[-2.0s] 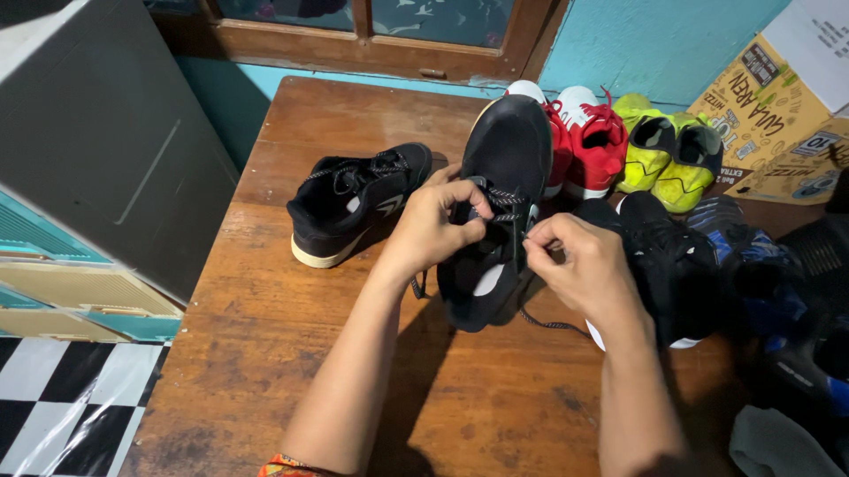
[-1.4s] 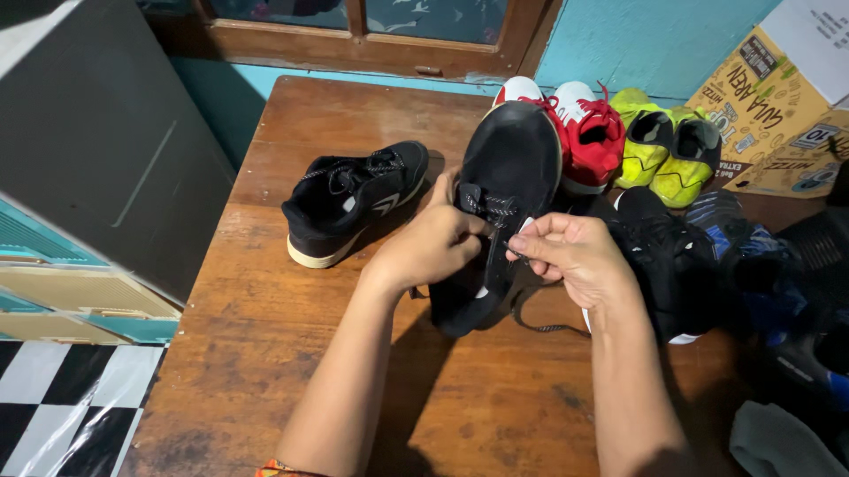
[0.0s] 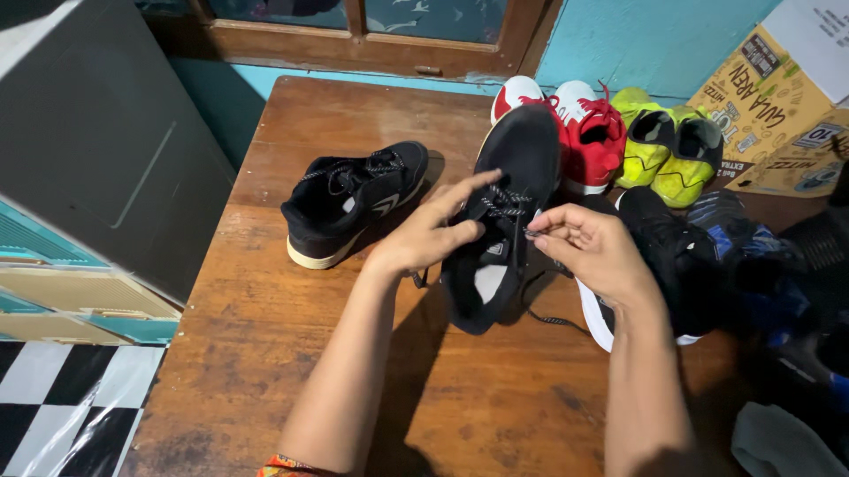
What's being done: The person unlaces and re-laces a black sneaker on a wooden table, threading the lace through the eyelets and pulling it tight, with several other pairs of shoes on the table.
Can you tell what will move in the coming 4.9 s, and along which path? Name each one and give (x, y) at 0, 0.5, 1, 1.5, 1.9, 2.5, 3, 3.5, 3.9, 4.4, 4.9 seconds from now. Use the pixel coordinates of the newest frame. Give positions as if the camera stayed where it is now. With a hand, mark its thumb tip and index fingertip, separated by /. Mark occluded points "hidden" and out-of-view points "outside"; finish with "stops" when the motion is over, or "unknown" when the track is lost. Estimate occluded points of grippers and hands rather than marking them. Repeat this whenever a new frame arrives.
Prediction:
black sneaker with cream sole: (501, 216) (479, 267) (486, 271) stops
black speckled shoelace: (511, 212) (514, 252) (532, 247) (541, 193) (463, 211) (481, 203) (550, 231) (525, 205) (516, 196) (502, 200) (523, 192)
left hand: (472, 234)/(492, 176) (470, 230)/(464, 209) (491, 223)/(494, 198) (504, 200)/(499, 191) (457, 170)/(466, 185) (440, 157)/(455, 164) (531, 249)/(526, 243) (527, 211)/(528, 210) (498, 183)/(504, 180) (469, 169)/(481, 165) (541, 206)/(545, 187)
right hand: (538, 244)/(533, 230) (536, 240)/(533, 232) (535, 235)/(527, 227) (623, 198)/(612, 191) (621, 186)/(652, 147) (511, 232)/(508, 228) (594, 187)/(594, 178) (543, 206)/(545, 175) (525, 232)/(524, 228) (543, 237)/(540, 233) (540, 208)/(538, 192)

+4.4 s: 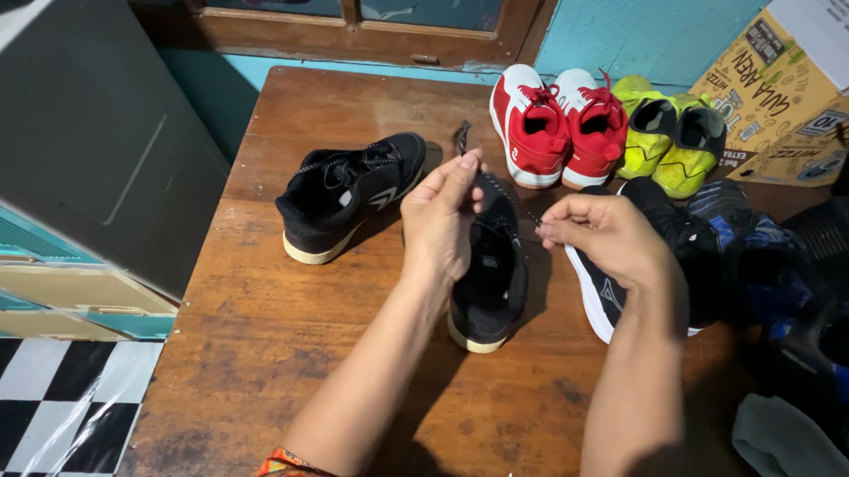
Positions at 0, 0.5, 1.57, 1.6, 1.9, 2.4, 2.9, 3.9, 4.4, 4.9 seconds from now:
black sneaker with cream sole: (488, 262) (488, 262) (488, 262) (488, 262) (488, 262) (488, 262) (488, 262) (488, 262) (491, 261) (528, 210)
black speckled shoelace: (501, 192) (523, 183) (532, 196) (531, 195) (526, 194) (534, 197) (510, 188) (540, 192) (570, 245) (523, 194)
left hand: (468, 161)/(479, 156) (541, 198)/(545, 179) (503, 183)/(518, 179) (497, 180)/(512, 175) (470, 175)/(480, 176) (524, 198)/(537, 204) (482, 168)/(493, 163) (536, 217)/(539, 208) (501, 236)/(458, 209) (486, 219)/(479, 191)
right hand: (543, 229)/(540, 226) (540, 200)/(538, 184) (558, 222)/(558, 212) (561, 223)/(560, 213) (557, 218)/(557, 209) (540, 208)/(534, 195) (536, 214)/(534, 200) (556, 214)/(546, 194) (587, 191)/(586, 183) (533, 214)/(533, 201)

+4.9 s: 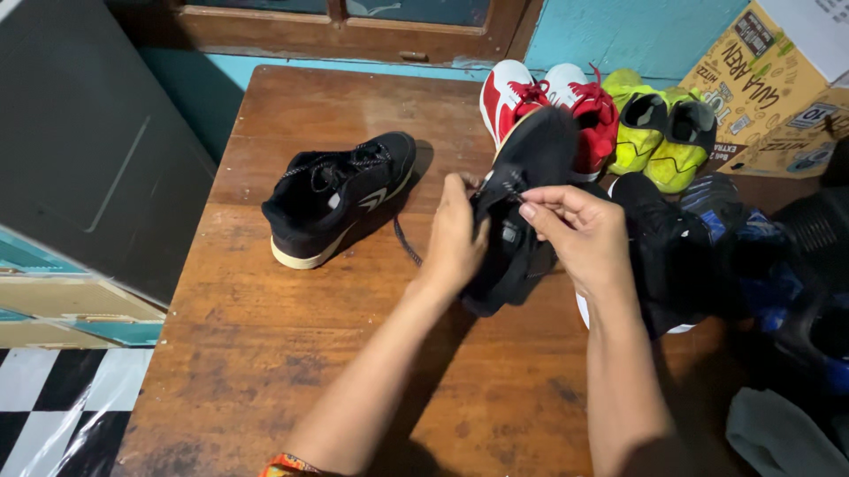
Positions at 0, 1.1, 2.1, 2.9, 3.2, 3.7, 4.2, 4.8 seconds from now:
black sneaker with cream sole: (520, 209) (522, 186) (534, 184) (504, 266) (498, 266) stops
black speckled shoelace: (515, 192) (527, 182) (531, 184) (509, 262) (498, 265) (463, 234) (488, 234) (501, 229)
left hand: (478, 217)/(471, 189) (497, 230)/(473, 214) (495, 222)/(484, 203) (479, 229)/(480, 228) (451, 222)/(456, 219) (414, 178)/(395, 150) (460, 224)/(462, 208) (474, 236)/(480, 225)
right hand: (526, 212)/(525, 199) (510, 225)/(512, 213) (508, 213)/(512, 210) (499, 246)/(499, 240) (497, 236)/(487, 235) (506, 226)/(496, 224) (519, 240)/(510, 238) (539, 250)/(528, 237)

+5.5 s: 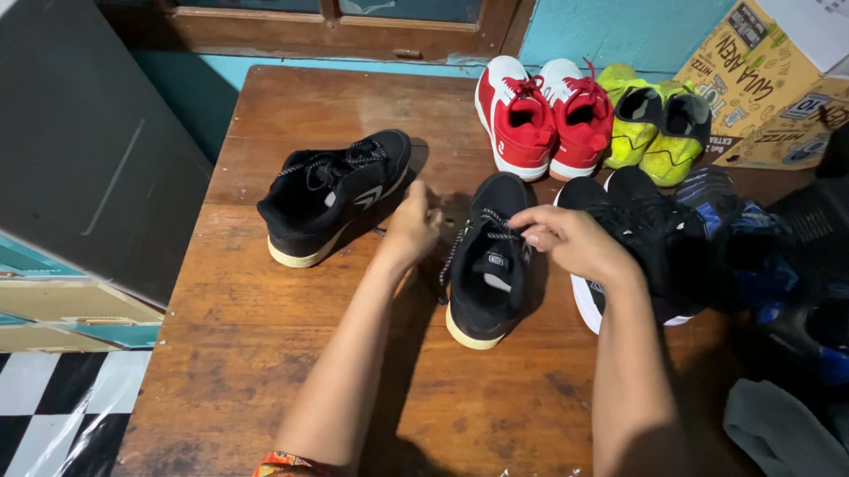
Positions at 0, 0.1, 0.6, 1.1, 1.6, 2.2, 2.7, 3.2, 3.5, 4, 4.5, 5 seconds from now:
black speckled shoelace: (480, 225) (487, 223) (490, 225) (488, 224) (488, 226) (480, 230) (474, 239) (472, 228) (477, 224) (463, 221) (523, 203) (532, 194)
left hand: (440, 209)/(432, 197) (448, 222)/(453, 207) (475, 231)/(468, 224) (458, 219)/(457, 204) (468, 234)/(459, 229) (466, 240)/(453, 242) (476, 238)/(456, 223) (468, 221)/(463, 207) (477, 220)/(464, 208) (439, 177)/(439, 164) (525, 227)/(513, 203) (500, 212)/(495, 206)
right hand: (528, 241)/(511, 226) (534, 237)/(524, 221) (509, 234)/(510, 227) (512, 243)/(513, 217) (527, 242)/(497, 216) (506, 241)/(492, 237) (504, 239)/(490, 237) (485, 233)/(480, 214) (487, 235)/(488, 224) (490, 221)/(486, 210) (551, 186)/(549, 171) (601, 168)/(609, 155)

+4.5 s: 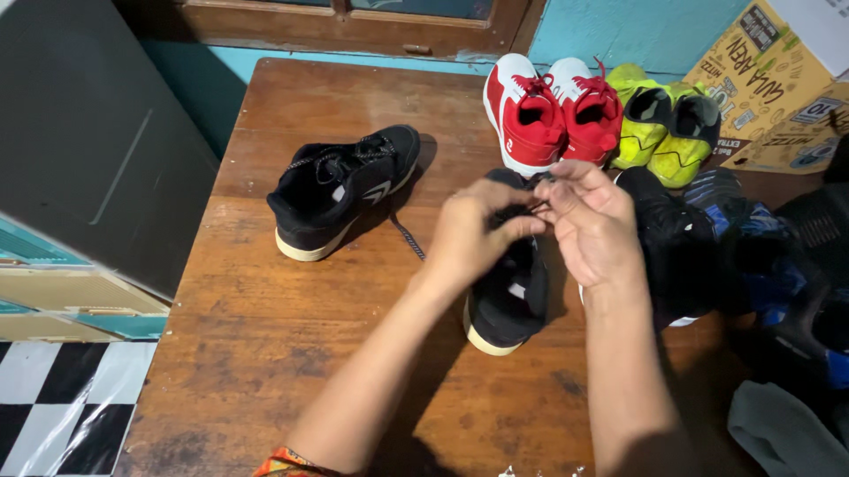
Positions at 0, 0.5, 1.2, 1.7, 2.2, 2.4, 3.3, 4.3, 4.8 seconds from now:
black speckled shoelace: (531, 201) (540, 192) (526, 193) (544, 175) (525, 206) (528, 206) (525, 184) (520, 231) (522, 236)
left hand: (532, 225)/(520, 201) (508, 209)/(502, 204) (520, 193)/(521, 183) (512, 199)/(508, 191) (510, 212)/(514, 195) (514, 211)/(520, 197) (494, 187)/(485, 155) (514, 228)/(508, 227) (511, 248)/(510, 241)
right hand: (559, 185)/(557, 169) (610, 168)/(618, 155) (518, 210)/(515, 191) (664, 164)/(624, 136) (532, 220)/(532, 197) (538, 210)/(529, 193) (573, 189)/(580, 177) (518, 250)/(530, 230) (551, 253)/(538, 240)

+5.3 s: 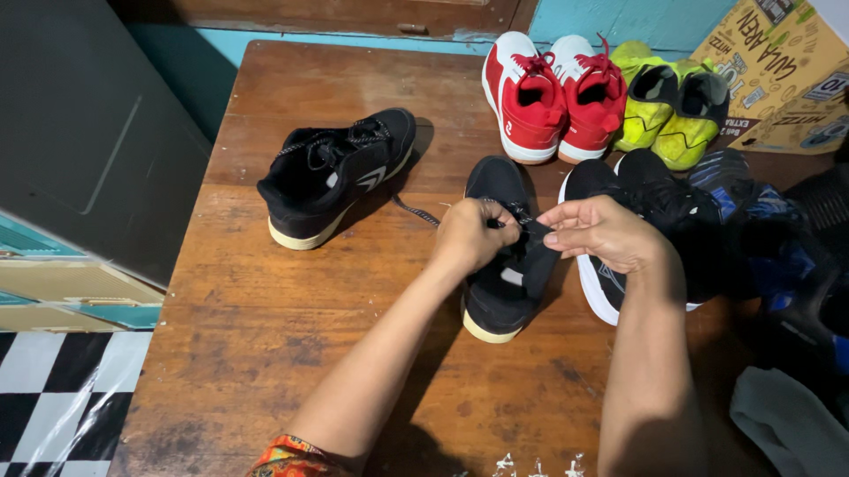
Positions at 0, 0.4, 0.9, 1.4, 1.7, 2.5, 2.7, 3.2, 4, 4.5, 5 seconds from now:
black sneaker with cream sole: (507, 249) (504, 250) (504, 249) (506, 242) (494, 227) stops
black speckled shoelace: (521, 223) (520, 217) (527, 224) (536, 223) (585, 211) (538, 216) (545, 217) (504, 198) (518, 207) (517, 212) (510, 209)
left hand: (515, 233)/(508, 225) (522, 242)/(514, 231) (524, 229)/(516, 221) (487, 230)/(484, 162) (479, 213)/(461, 156) (477, 213)/(453, 167) (484, 214)/(465, 171) (473, 198)/(458, 200) (489, 212)/(499, 193) (496, 214)/(493, 204) (482, 213)/(495, 198)
right hand: (551, 239)/(540, 226) (542, 240)/(533, 225) (541, 230)/(537, 230) (581, 224)/(579, 226) (683, 212)/(684, 209) (607, 227)/(586, 217) (629, 222)/(617, 212) (535, 219)/(530, 210) (532, 220)/(530, 206) (544, 218)/(539, 221) (530, 226)/(522, 208)

